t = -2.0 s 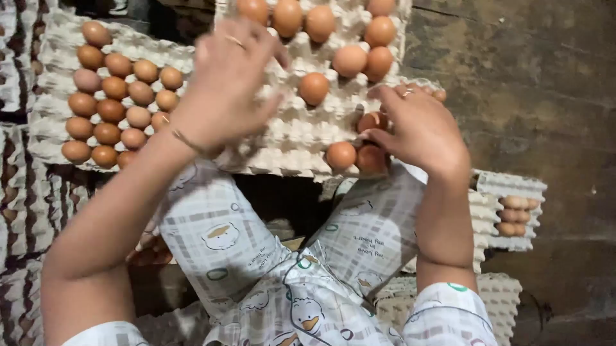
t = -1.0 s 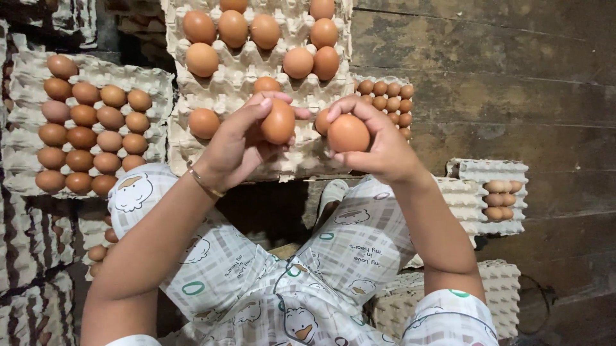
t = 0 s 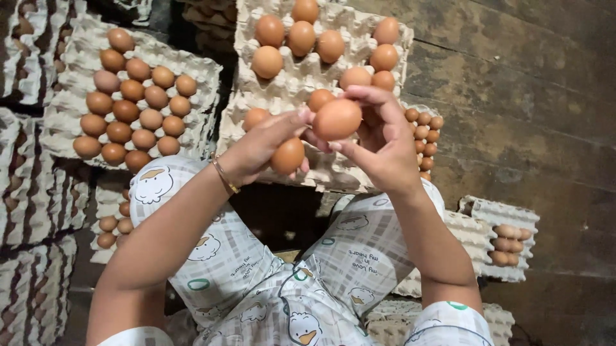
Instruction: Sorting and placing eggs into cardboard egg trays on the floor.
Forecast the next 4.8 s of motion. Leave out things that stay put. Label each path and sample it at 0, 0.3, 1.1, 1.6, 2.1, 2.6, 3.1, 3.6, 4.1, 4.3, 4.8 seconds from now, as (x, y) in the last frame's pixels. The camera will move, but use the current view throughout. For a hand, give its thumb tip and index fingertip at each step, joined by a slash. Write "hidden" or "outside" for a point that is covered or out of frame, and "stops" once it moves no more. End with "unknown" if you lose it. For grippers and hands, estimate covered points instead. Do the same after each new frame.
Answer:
brown egg: (287, 156) (271, 149) hidden hidden (76, 6) (167, 49) (172, 55) (158, 52) stops
brown egg: (337, 119) (302, 144) (135, 37) (148, 47) (134, 44) stops
brown egg: (256, 119) (256, 119) (256, 119) (256, 119) (256, 119) (256, 119) (256, 119) (256, 119) (229, 98) (210, 92) (271, 96)
brown egg: (371, 132) (371, 132) (371, 132) (371, 132) (371, 132) (371, 132) (371, 132) (371, 132) (353, 128) (344, 112) (329, 114)
left hand: (305, 109)/(324, 128) (300, 155)/(309, 131) (137, 42)/(129, 34) (140, 41)/(140, 42) outside (163, 51)/(171, 42) (164, 55)/(169, 43) (221, 86)/(228, 53) (232, 121)/(234, 87) (206, 89)/(226, 76) (273, 69)/(278, 68)
right hand: (324, 149)/(348, 90) (304, 162)/(306, 123) (293, 137)/(284, 116) (292, 131)/(285, 110) (302, 126)/(296, 105) (299, 119)/(294, 98) (308, 111)/(303, 91) (341, 117)/(362, 100) (350, 146)/(354, 121) (334, 133)/(339, 93) (347, 68)/(323, 102)

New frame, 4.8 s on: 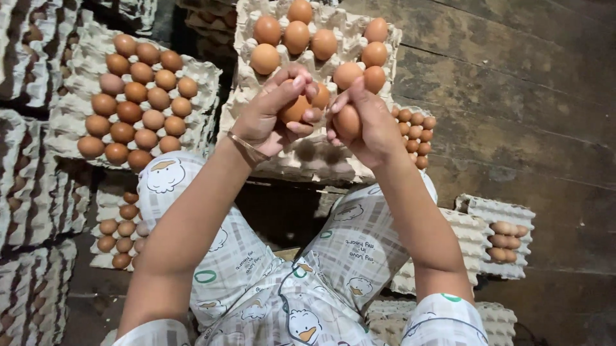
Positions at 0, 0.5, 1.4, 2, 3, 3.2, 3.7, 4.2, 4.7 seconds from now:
brown egg: (295, 106) (309, 90) (164, 103) hidden (67, 156) (70, 156) (71, 150) (73, 143) (73, 143)
brown egg: (347, 121) (360, 95) (186, 82) (70, 136) (79, 127) stops
left hand: (298, 82)/(302, 80) (294, 75)/(313, 56) (199, 106)/(178, 69) (73, 140)/(60, 133) (73, 159)/(51, 142) (73, 159)/(51, 139) (81, 103)/(79, 97) (296, 31)/(297, 4) (347, 89)/(352, 66)
right hand: (364, 78)/(341, 110) (358, 109)/(368, 66) (272, 158)/(267, 122) (268, 164)/(258, 138) (272, 161)/(260, 137) (272, 161)/(262, 137) (365, 78)/(369, 75) (375, 98)/(386, 66) (382, 90)/(387, 64)

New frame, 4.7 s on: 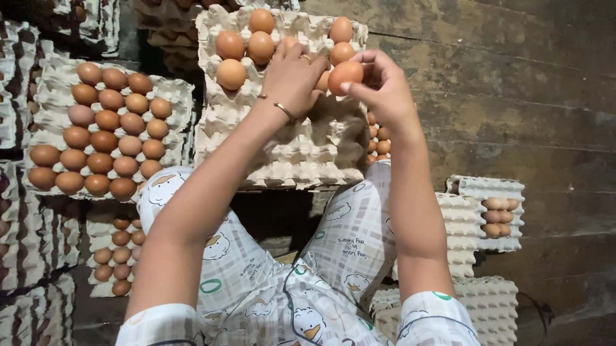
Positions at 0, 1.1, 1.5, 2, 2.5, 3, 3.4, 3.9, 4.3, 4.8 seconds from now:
brown egg: (346, 78) (306, 93) (276, 119) (52, 64) (32, 129) (51, 132) stops
pale brown egg: (323, 81) (255, 123) (246, 149) hidden hidden hidden (15, 112) (50, 107) (47, 104) (42, 99)
left hand: (317, 90)/(320, 66) (273, 76)/(290, 84) (278, 125)/(282, 110) (51, 73)/(64, 71) (43, 139)/(28, 124) (54, 141)/(49, 131) (11, 106)/(15, 98) (48, 109)/(49, 98) (38, 95)/(27, 81) (211, 41)/(208, 14)
right hand: (349, 90)/(352, 63) (312, 111)/(315, 66) (281, 136)/(270, 97) (283, 137)/(268, 101) (279, 134)/(265, 105) (276, 130)/(262, 102) (278, 130)/(265, 103) (273, 132)/(257, 108) (264, 128)/(255, 106) (297, 118)/(291, 82)

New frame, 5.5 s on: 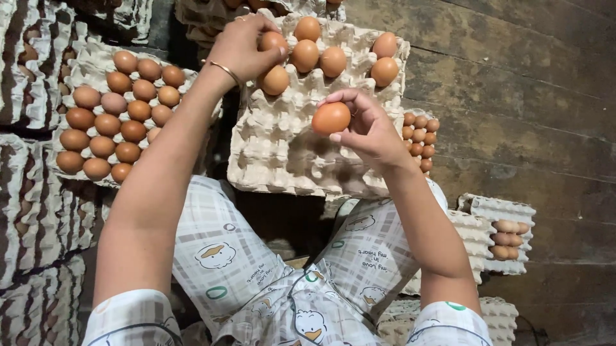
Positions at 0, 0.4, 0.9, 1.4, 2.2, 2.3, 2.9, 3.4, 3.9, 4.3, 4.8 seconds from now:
brown egg: (331, 117) (336, 108) (339, 103) (328, 103) (134, 33) (90, 32) (90, 62) (99, 61) stops
brown egg: (272, 45) (274, 50) (282, 81) (271, 107) hidden hidden hidden (91, 82) (88, 83) (91, 82) (94, 80)
left hand: (277, 52)/(273, 38) (263, 49)/(285, 33) (270, 23)/(300, 72) (287, 50)/(292, 114) (124, 37)/(126, 54) (88, 33)/(88, 39) (91, 66)/(81, 61) (77, 77)/(67, 53) (82, 77)/(66, 65) (114, 61)/(87, 40) (256, 17)/outside
right hand: (333, 141)/(332, 100) (338, 124)/(342, 89) (343, 121)/(346, 81) (328, 128)/(335, 81) (300, 144)/(294, 118) (303, 140)/(299, 118) (303, 136)/(299, 119) (306, 132)/(302, 115) (303, 132)/(300, 115) (308, 125)/(302, 109) (386, 83)/(394, 70)

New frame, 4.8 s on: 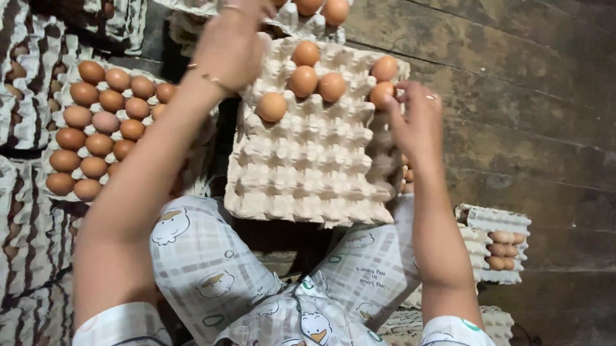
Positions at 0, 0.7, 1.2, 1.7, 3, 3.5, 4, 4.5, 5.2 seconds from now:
brown egg: (383, 95) (431, 79) (407, 90) (408, 95) (404, 108) (395, 108) (396, 98) (410, 98) (395, 99)
brown egg: (305, 54) hidden hidden (284, 131) hidden (102, 258) (89, 274) (102, 282) (105, 277)
pinkish brown egg: (384, 68) (384, 68) (354, 74) (302, 84) (112, 238) (108, 236) stops
left hand: (257, 37)/(270, 16) (313, 25)/(310, 29) (373, 53)/(373, 52) (281, 47)/(323, 86) (116, 237)/(112, 230) (78, 250)/(90, 244) (92, 274)/(95, 264) (112, 275)/(106, 277) (115, 273)/(109, 270)
right hand: (389, 103)/(397, 89) (459, 77)/(437, 68) (427, 79)/(418, 72) (426, 85)/(415, 76) (407, 99)/(405, 93) (396, 98)/(394, 90) (395, 90)/(397, 80) (412, 89)/(410, 81) (403, 96)/(396, 101)

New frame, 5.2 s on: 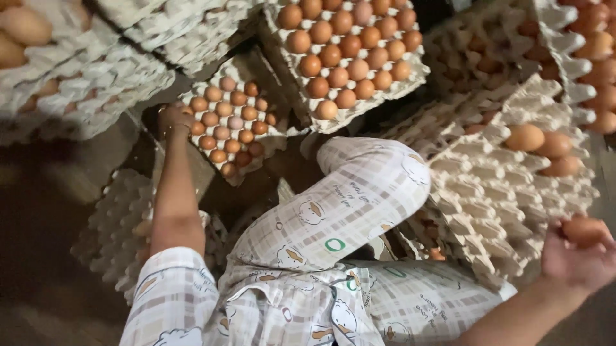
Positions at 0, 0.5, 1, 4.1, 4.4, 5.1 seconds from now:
brown egg: (583, 231) (545, 198) (542, 141) hidden hidden (577, 73)
brown egg: (187, 112) (209, 125) (209, 125) hidden hidden hidden
left hand: (190, 115)/(186, 108) (411, 139)/(433, 119) (507, 157)/(532, 123) unknown
right hand: (608, 239)/(595, 236) (539, 202)/(535, 181) (527, 204)/(524, 179) outside outside (522, 330)/outside

